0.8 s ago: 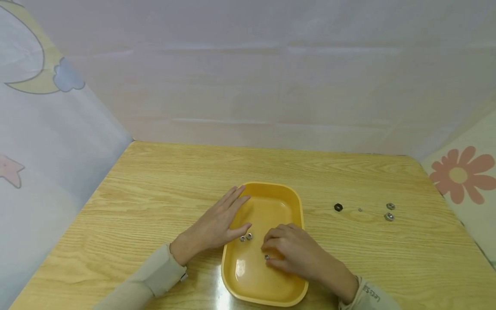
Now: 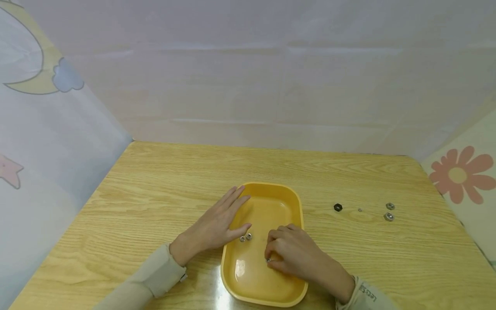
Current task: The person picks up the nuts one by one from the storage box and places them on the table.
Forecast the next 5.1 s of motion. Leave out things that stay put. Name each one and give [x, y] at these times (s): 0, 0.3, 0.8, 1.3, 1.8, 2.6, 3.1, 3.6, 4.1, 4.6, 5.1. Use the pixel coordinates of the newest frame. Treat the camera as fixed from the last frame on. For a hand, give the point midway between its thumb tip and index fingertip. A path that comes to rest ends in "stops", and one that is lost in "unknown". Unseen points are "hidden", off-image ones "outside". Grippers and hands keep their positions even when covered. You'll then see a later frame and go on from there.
small silver hex nut: [267, 260] [268, 258] [269, 254] [269, 252] [271, 250] [288, 235] [297, 234] [305, 232] [313, 232] [320, 230] [328, 228]
right hand: [273, 264] [274, 261] [272, 257] [272, 256] [274, 253] [290, 240] [300, 238] [309, 236] [318, 235] [325, 232] [331, 230]

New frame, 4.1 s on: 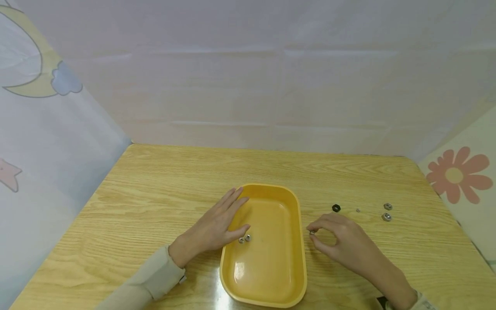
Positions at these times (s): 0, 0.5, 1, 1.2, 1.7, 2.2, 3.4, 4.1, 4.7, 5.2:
small silver hex nut: [312, 232] [318, 230] [325, 228] [329, 228] [338, 228] [351, 227] [377, 228] [391, 233] [392, 239] [392, 239]
right hand: [316, 236] [323, 233] [329, 231] [333, 231] [343, 231] [355, 231] [380, 232] [395, 237] [397, 244] [396, 244]

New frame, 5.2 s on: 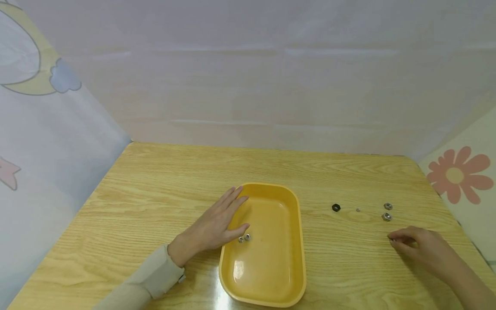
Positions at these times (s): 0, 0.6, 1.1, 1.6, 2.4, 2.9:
right hand: [396, 244] [396, 243] [385, 232] [365, 230] [335, 236] [317, 239]

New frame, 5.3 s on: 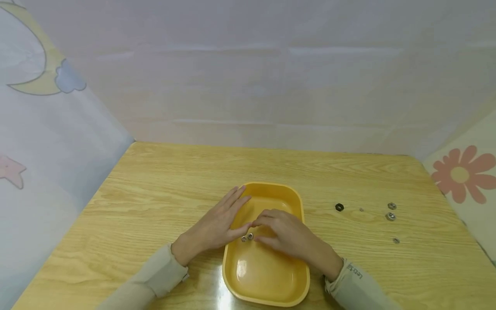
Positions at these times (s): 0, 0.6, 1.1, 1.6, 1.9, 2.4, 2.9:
small silver hex nut: [250, 236] [250, 236] [251, 239] [258, 242] [259, 239] [260, 232] [274, 222]
right hand: [258, 234] [260, 239] [257, 246] [261, 247] [263, 242] [263, 236] [277, 225]

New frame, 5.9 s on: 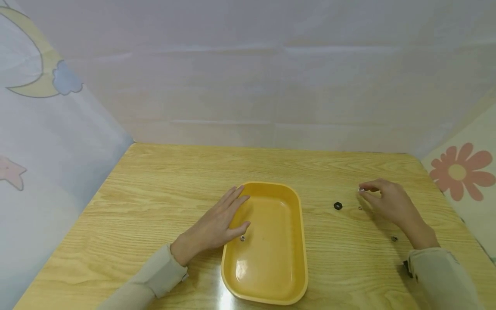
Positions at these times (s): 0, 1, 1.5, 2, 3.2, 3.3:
right hand: [366, 191] [367, 200] [362, 197] [349, 196] [311, 202] unknown

